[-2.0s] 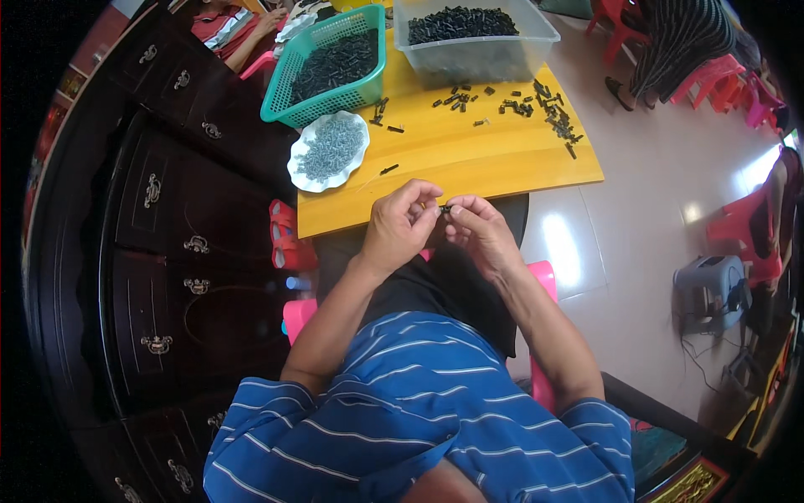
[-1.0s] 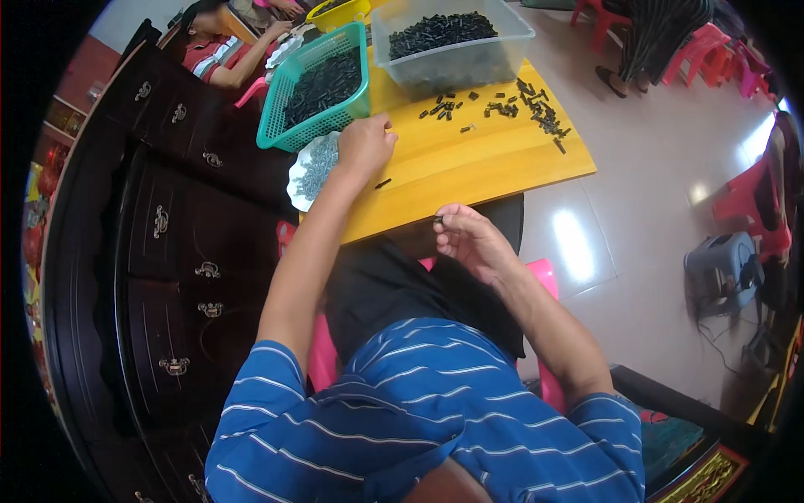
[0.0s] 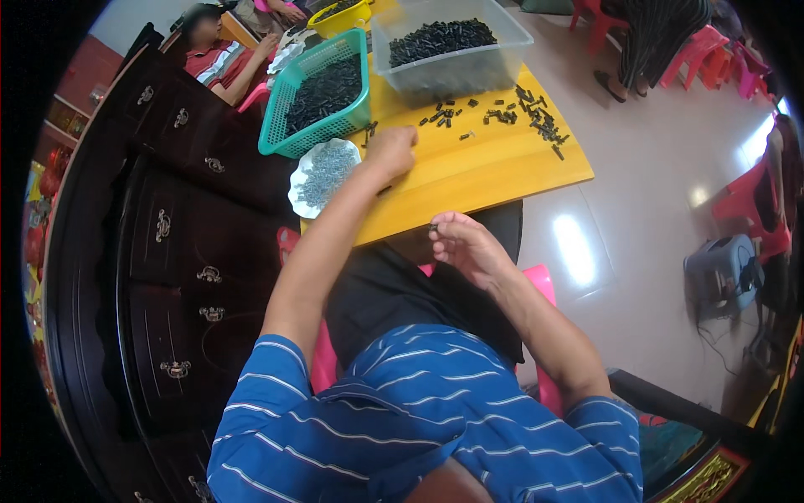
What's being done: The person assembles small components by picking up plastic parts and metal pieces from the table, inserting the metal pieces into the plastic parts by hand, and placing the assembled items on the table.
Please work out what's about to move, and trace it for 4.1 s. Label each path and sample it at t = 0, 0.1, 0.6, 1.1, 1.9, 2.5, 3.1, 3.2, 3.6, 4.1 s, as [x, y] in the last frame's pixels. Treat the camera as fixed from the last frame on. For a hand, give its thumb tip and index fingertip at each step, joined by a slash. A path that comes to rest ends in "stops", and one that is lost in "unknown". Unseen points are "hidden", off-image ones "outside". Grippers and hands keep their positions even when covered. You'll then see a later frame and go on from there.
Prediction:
black plastic sleeve: [433, 228] [437, 228] [463, 205] [464, 204] [436, 225] stops
left hand: [407, 146]/[412, 138] [420, 153]/[425, 143] [468, 241]/[469, 225] [467, 258]/[473, 247] [421, 230]/[416, 211] [410, 220]/[406, 201] [439, 138]/[438, 131] [446, 130]/[445, 122] [421, 122]/[423, 115] [421, 118]/[424, 112]
right hand: [442, 224]/[438, 220] [444, 223]/[440, 220] [472, 203]/[464, 201] [474, 203]/[467, 200] [445, 223]/[440, 216] stops

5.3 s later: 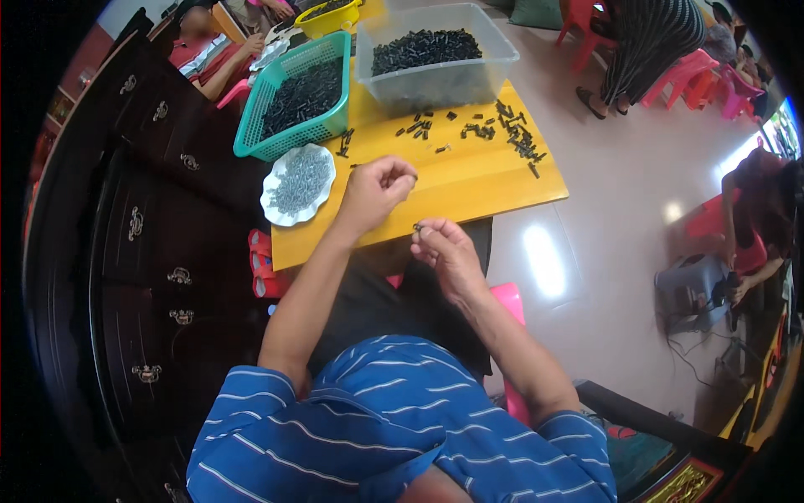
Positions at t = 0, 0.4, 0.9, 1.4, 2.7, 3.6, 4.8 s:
small black plastic pin: [415, 177] [405, 233] [408, 237] [417, 224] hidden hidden hidden
left hand: [410, 175]/[413, 174] [395, 228]/[399, 226] [399, 231]/[399, 231] [407, 242]/[413, 212] [409, 248]/[417, 227] [297, 105]/[298, 86] [418, 140]/[416, 137]
right hand: [424, 227]/[422, 222] [419, 231]/[417, 225] [416, 237]/[415, 233] [417, 237]/[414, 232] [419, 236]/[409, 239] [406, 243]/[402, 252] [403, 242]/[400, 251]

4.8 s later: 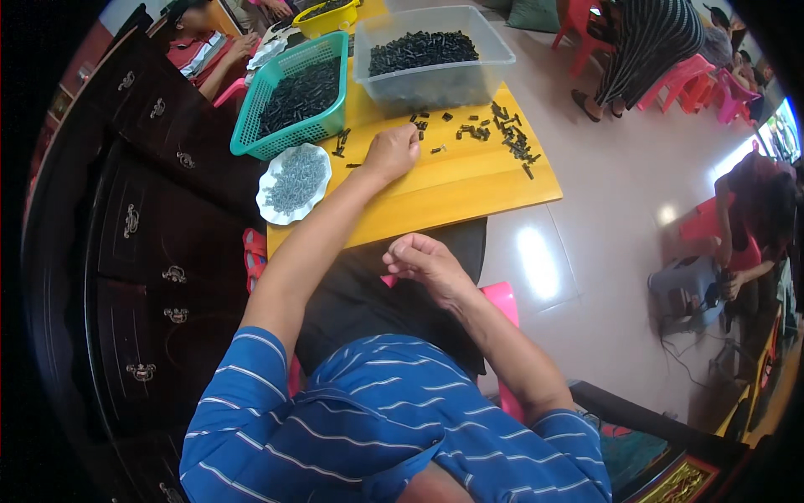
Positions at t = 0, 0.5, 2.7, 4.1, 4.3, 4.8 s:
left hand: [413, 140]/[412, 137] [372, 147]/[374, 141] [399, 241]/[403, 231] [401, 235]/[402, 230] [391, 225]/[394, 220] [395, 237]/[398, 232]
right hand: [398, 241]/[394, 250] [398, 242]/[395, 250] [414, 231]/[413, 235] [412, 231]/[406, 226] [409, 236]/[406, 226] [402, 248]/[404, 232]

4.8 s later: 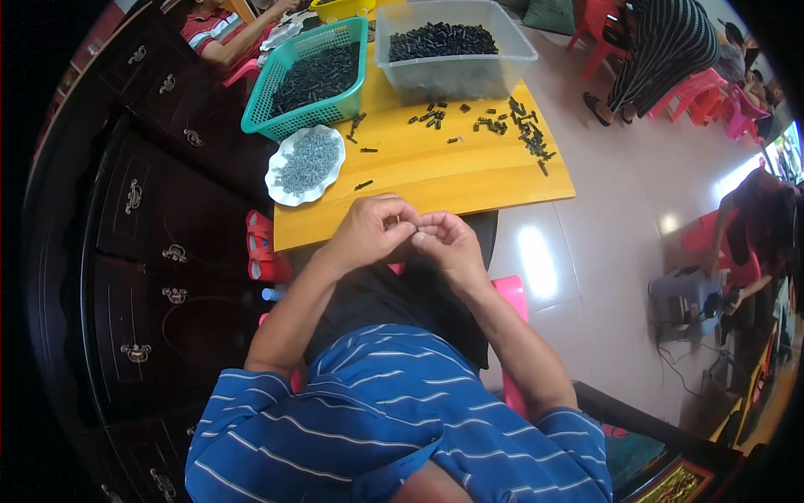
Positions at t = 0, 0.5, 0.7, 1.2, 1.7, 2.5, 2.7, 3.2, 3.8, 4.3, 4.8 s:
black plastic sleeve: [417, 230] [419, 225] [417, 223] [412, 221] [406, 220] [422, 210] [453, 201] [450, 204] [423, 219] [415, 226] [422, 225]
small black plastic pin: hidden hidden hidden hidden hidden [464, 136] [457, 147] [438, 177] [413, 216] [411, 222] [421, 218]
left hand: [410, 223]/[413, 219] [412, 223]/[414, 215] [422, 215]/[424, 207] [494, 122]/[493, 117] [505, 120]/[502, 116] [461, 131]/[466, 121] [441, 211]/[445, 200] [447, 253]/[452, 249] [405, 214]/[406, 198] [404, 219]/[410, 205] [414, 219]/[426, 205]
right hand: [416, 235]/[418, 219] [425, 222]/[422, 216] [432, 216]/[425, 215] [422, 218]/[416, 217] [414, 218]/[408, 219] [433, 210]/[425, 209] [462, 202]/[452, 202] [458, 205]/[452, 205] [433, 216]/[426, 215] [424, 224]/[421, 221] [433, 221]/[425, 223]

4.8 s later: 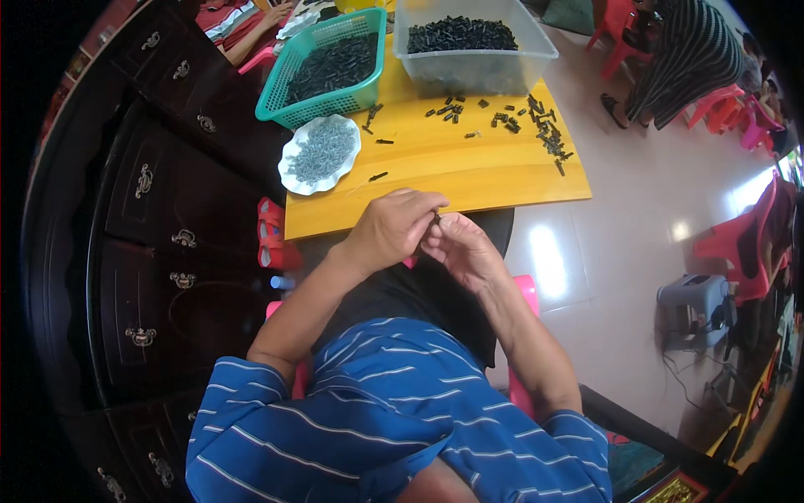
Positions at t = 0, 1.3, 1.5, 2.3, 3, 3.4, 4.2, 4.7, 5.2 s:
black plastic sleeve: [437, 219] [429, 209] [411, 202] hidden hidden hidden hidden hidden hidden
left hand: [429, 213]/[441, 200] [431, 213]/[431, 195] [415, 208]/[421, 190] [448, 130]/[455, 111] [453, 134]/[451, 127] [434, 155]/[435, 152] [457, 167]/[462, 152] [480, 149]/[478, 133] [494, 142]/[494, 133]
right hand: [448, 216]/[440, 218] [449, 211]/[433, 211] [458, 209]/[441, 211] [451, 209]/[436, 213] [450, 207]/[434, 211] [451, 207]/[437, 211] [472, 199]/[470, 198] [465, 202]/[462, 202] [465, 202]/[462, 201]

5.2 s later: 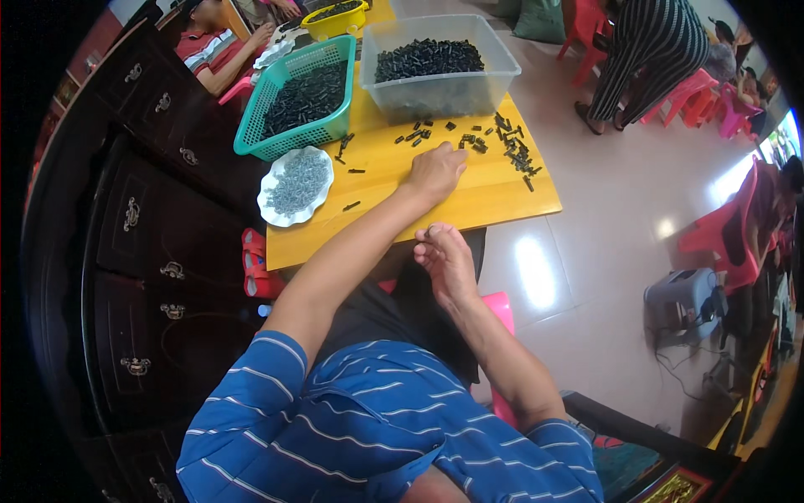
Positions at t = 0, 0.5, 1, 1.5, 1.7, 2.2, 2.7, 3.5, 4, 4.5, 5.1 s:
small black plastic pin: [432, 162] [432, 162] [432, 162] [432, 162] [432, 162] [432, 162] [432, 162] [432, 162] [432, 162] [421, 193] [408, 231]
left hand: [463, 163]/[463, 155] [451, 165]/[452, 155] [449, 160]/[448, 158] [436, 166]/[436, 163] [434, 164]/[434, 161] [418, 175]/[416, 172] [397, 217]/[401, 211] [411, 222]/[418, 206] [424, 162]/[425, 149] [418, 174]/[416, 171] [400, 226]/[403, 215]

